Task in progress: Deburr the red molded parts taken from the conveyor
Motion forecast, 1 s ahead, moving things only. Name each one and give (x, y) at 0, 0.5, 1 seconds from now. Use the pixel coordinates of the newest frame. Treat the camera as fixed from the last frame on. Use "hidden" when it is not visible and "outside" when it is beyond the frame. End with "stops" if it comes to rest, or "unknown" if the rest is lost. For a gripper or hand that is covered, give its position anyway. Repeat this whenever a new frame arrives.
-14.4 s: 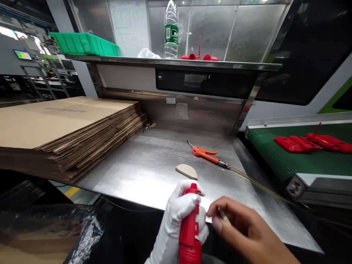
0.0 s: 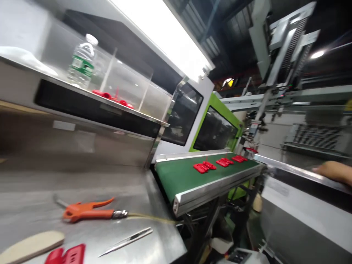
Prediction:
slim metal utility knife: (127, 241) (127, 241) outside

